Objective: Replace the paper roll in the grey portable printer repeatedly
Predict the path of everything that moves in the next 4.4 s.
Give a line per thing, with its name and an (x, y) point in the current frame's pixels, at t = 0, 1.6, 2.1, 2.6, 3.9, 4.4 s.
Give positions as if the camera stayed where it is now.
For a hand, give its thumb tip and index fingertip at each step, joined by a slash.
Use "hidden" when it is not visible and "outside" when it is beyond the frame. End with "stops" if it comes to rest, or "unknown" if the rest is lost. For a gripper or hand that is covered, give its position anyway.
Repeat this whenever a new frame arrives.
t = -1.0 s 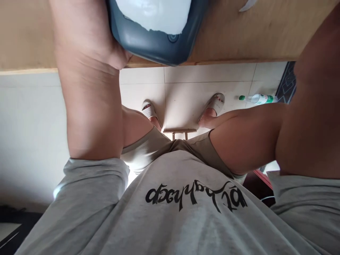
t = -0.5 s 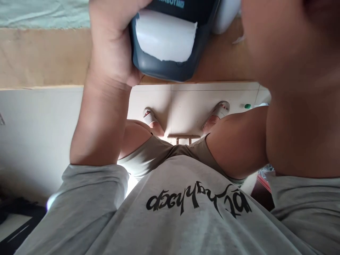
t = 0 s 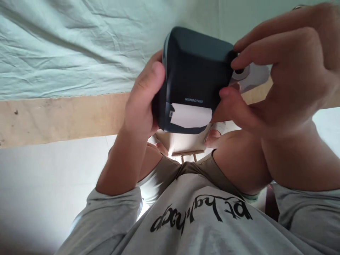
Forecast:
grey portable printer: (194, 79) (195, 80) (197, 83) (198, 80) (196, 83) (192, 91)
white paper roll with wide black core: hidden (193, 89) hidden (323, 15) (306, 24) (306, 24)
white paper roll with narrow core: (245, 74) (245, 74) (245, 74) (245, 74) (239, 74) (232, 70)
left hand: (139, 19)/(184, 47) (174, 70)/(193, 63) (168, 69)/(192, 64) (176, 69)/(193, 55) (164, 79)/(191, 57) (176, 66)/(192, 59)
right hand: (230, 90)/(234, 65) (207, 78)/(207, 81) unknown

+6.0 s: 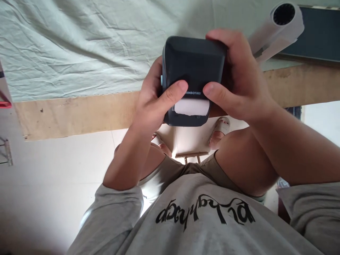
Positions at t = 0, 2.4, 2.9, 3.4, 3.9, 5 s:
white paper roll with narrow core: hidden (262, 41) (227, 59) stops
left hand: (184, 81)/(186, 67) (160, 62)/(182, 65) (166, 58)/(182, 64) (166, 61)/(181, 65) (168, 62)/(183, 69) (184, 102)/(177, 58)
right hand: (202, 95)/(204, 41) (241, 62)/(242, 45) unknown

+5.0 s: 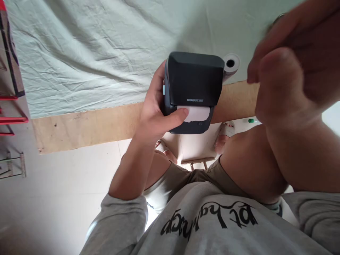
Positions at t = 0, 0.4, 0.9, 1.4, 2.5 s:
grey portable printer: (192, 91) (193, 90) (191, 82) stops
left hand: (187, 111)/(179, 70) (184, 81)/(188, 83) (159, 69)/(186, 64) (150, 70)/(179, 73) (160, 75)/(181, 74)
right hand: (266, 45)/(238, 71) (204, 97)/(226, 115) (202, 91)/(219, 110) (198, 105)/(224, 112) (197, 82)/(199, 83)

